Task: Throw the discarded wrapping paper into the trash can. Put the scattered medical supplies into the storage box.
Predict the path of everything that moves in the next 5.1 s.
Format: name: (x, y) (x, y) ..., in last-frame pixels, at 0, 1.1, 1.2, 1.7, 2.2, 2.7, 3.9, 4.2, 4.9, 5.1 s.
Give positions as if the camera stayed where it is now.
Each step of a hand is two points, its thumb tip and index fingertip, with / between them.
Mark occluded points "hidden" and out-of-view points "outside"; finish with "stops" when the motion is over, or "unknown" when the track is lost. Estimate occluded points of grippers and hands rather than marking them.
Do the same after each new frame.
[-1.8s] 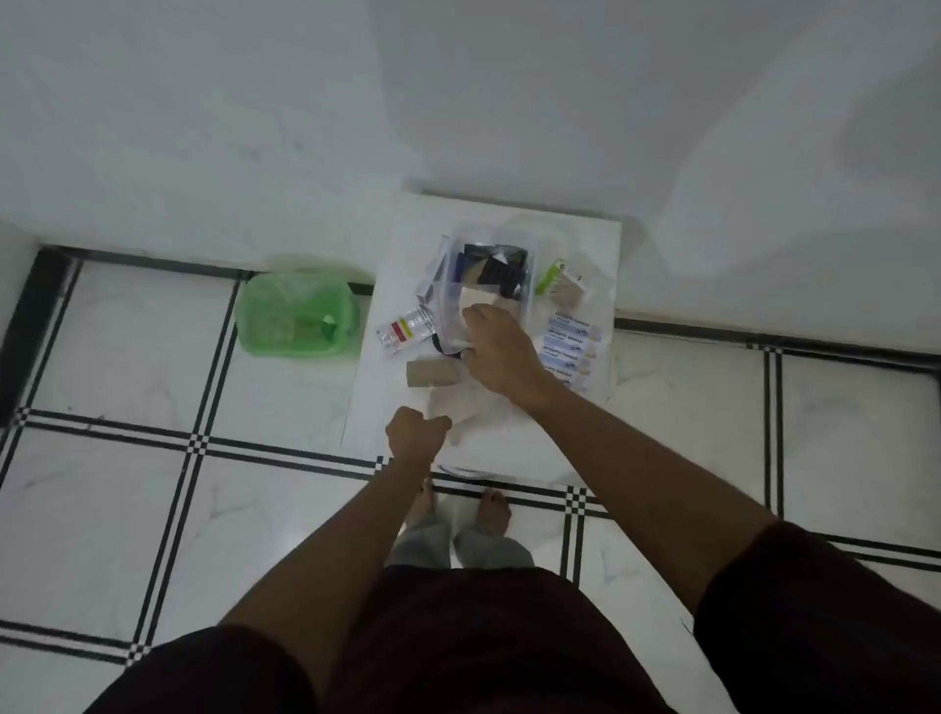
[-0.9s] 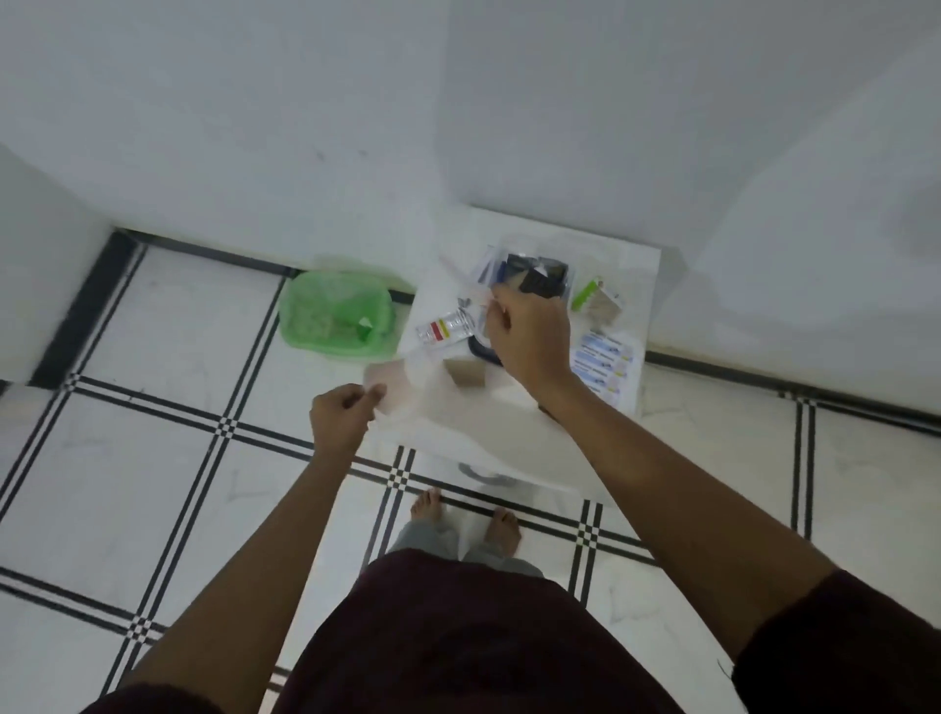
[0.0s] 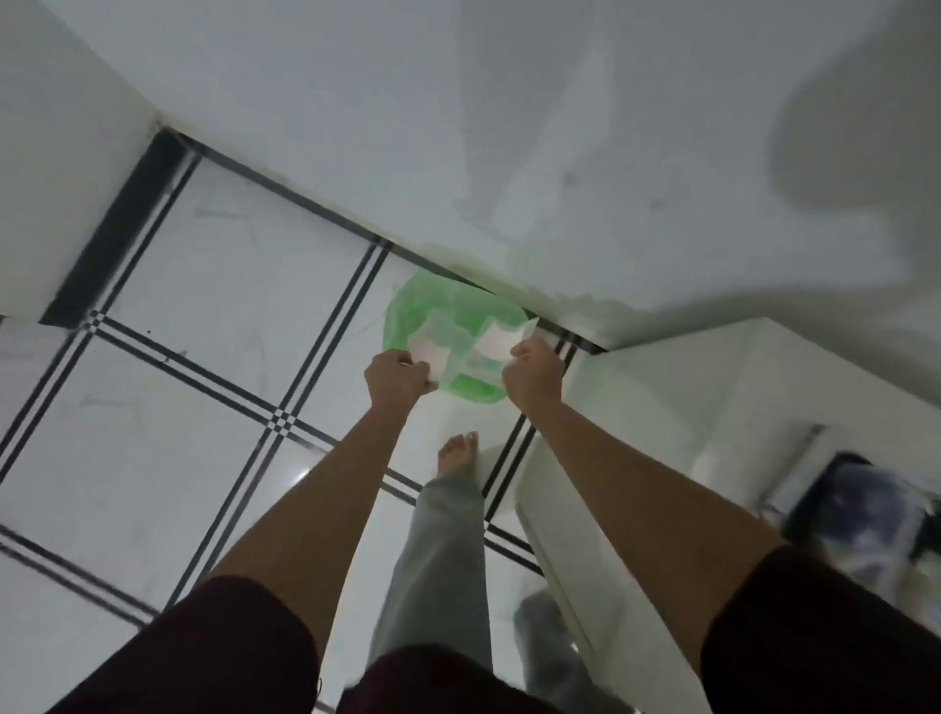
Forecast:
cotton swab jar with green lid: outside outside outside outside outside outside (924, 495) (928, 495) outside outside
long white medicine carton: (794, 471) (794, 471) (794, 471) (794, 471) (794, 471) (807, 452) (890, 557) (899, 556) (922, 555) (911, 550)
left hand: (427, 377)/(424, 379) (678, 519)/(669, 474) (769, 630)/(769, 575) outside (887, 612)/(878, 562) (813, 506)/(792, 462) (882, 560)/(889, 571) (918, 558)/(925, 562) (932, 583)/(914, 543) (933, 619)/(921, 584)
right hand: (518, 377)/(515, 360) (732, 530)/(718, 500) (861, 630)/(841, 591) outside outside outside outside outside outside outside

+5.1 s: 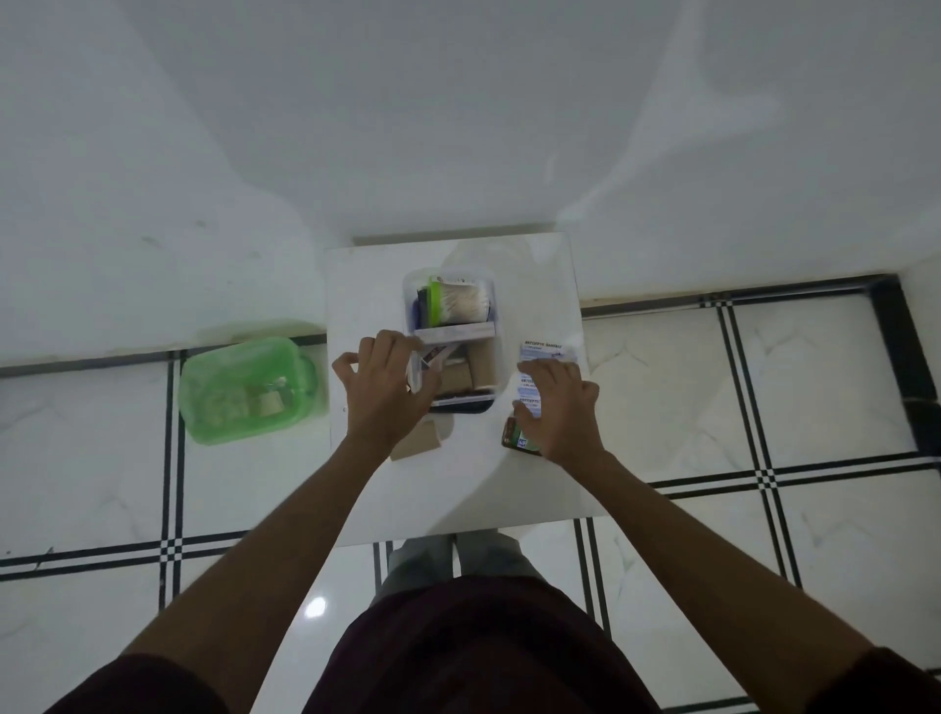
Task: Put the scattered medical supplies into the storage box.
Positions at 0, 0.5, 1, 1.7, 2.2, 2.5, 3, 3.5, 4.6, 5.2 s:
tan bandage roll: (416, 439) (416, 434) (403, 448) (421, 319) (450, 357) (449, 357) (449, 357) (449, 357) hidden hidden
small brown antiseptic bottle: (520, 437) (519, 434) (518, 434) (445, 371) (450, 382) (458, 382) (458, 382) (458, 382) hidden hidden
silver pill strip with red and yellow label: (367, 403) (367, 403) (367, 403) (367, 403) (373, 400) (377, 398) (383, 395) (385, 406) (442, 328) (458, 347)
blue and white adhesive bandage strip: (535, 374) (535, 374) (535, 374) (535, 374) (535, 374) (535, 374) (533, 386) (522, 395) (464, 364) (471, 379)
left hand: (431, 366)/(416, 351) (421, 465)/(412, 435) (398, 480)/(392, 450) (410, 353)/(406, 316) (439, 368)/(438, 358) (433, 349)/(433, 339) (387, 428)/(369, 386) (390, 422)/(373, 419) (433, 355)/(425, 341) (453, 389)/(447, 380)
right hand: (516, 407)/(523, 371) (518, 452)/(519, 416) (512, 460)/(517, 423) (459, 395)/(449, 382) (462, 410)/(460, 397) (507, 388)/(500, 374) (529, 426)/(541, 350) (535, 389)/(531, 385) (463, 402)/(464, 388) (485, 375)/(491, 367)

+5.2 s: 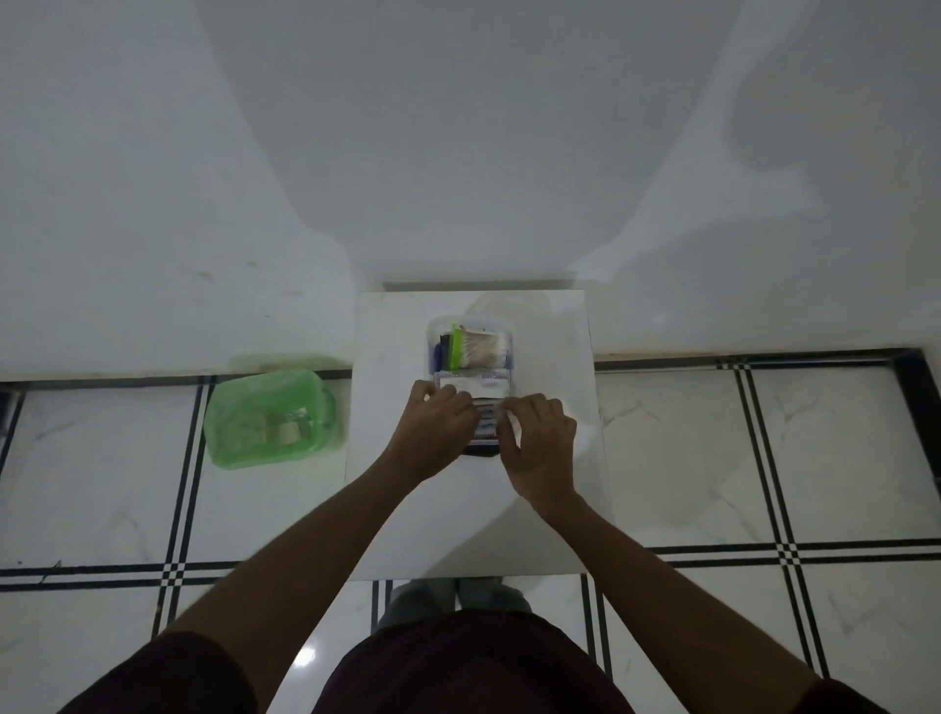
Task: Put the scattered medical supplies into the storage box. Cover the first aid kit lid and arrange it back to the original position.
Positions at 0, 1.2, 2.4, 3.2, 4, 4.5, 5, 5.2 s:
silver pill strip with red and yellow label: (476, 387) (429, 396) (429, 396) hidden hidden hidden hidden hidden
blue and white adhesive bandage strip: (487, 418) (432, 429) (432, 429) hidden hidden hidden hidden hidden
clear plastic first aid box: (472, 383) (420, 398) (443, 394) (445, 407) (446, 401) (447, 396) hidden hidden
black lid with first aid label: (481, 449) (481, 393) (489, 384) (443, 402) (438, 394) (438, 390) stops
left hand: (468, 428)/(463, 419) (371, 416)/(389, 397) (400, 400)/(410, 392) (407, 402)/(401, 390) (403, 419)/(401, 427) (404, 370)/(391, 366) (432, 370)/(411, 336) (435, 369)/(411, 337)
right hand: (499, 417)/(506, 409) (485, 429)/(512, 436) (489, 379)/(495, 362) (499, 415)/(514, 414) (483, 426)/(495, 432) (484, 376)/(496, 370) (444, 376)/(470, 336) (445, 378)/(467, 339)

